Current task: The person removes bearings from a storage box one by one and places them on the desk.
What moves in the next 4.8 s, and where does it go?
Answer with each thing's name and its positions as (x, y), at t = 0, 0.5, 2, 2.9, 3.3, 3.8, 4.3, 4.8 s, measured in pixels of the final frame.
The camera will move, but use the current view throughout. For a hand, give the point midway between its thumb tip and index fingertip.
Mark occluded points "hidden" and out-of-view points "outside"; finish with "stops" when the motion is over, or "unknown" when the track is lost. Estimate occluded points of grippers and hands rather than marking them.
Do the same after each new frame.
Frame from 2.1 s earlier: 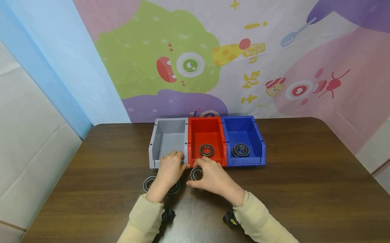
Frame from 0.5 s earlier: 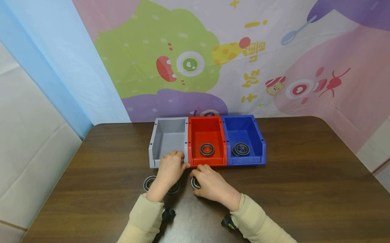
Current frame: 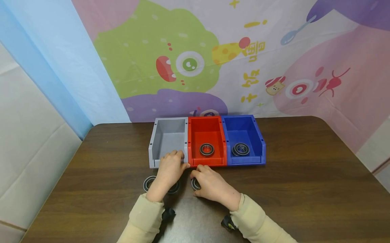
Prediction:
right hand: (191, 184) (191, 183) (192, 179) (199, 150) stops

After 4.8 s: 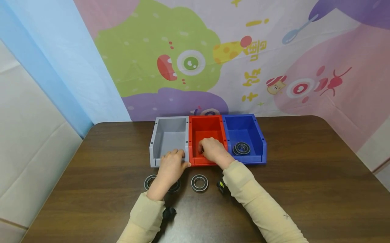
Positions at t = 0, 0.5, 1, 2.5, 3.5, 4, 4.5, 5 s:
black and silver ball bearing: (206, 148) (206, 148) (206, 148) (209, 155) (215, 178) stops
right hand: (199, 151) (201, 150) (200, 147) (205, 153) (209, 175) (209, 179) (210, 180) (228, 163)

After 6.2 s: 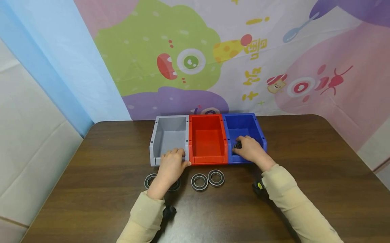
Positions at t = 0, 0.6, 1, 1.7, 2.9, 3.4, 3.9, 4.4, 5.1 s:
black and silver ball bearing: (242, 145) (241, 145) (241, 145) (244, 142) (241, 168) (240, 176) (240, 179) stops
right hand: (231, 144) (232, 146) (232, 145) (234, 142) (230, 167) (230, 177) stops

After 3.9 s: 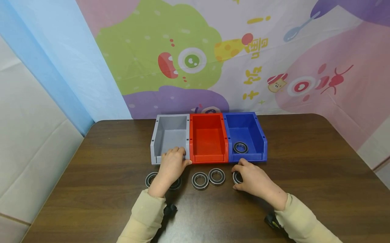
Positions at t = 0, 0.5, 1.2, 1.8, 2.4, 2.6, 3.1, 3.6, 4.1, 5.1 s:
black and silver ball bearing: (241, 148) (241, 148) (241, 148) (241, 148) (240, 148) (241, 147) (241, 146) (241, 146) (242, 143) (251, 154)

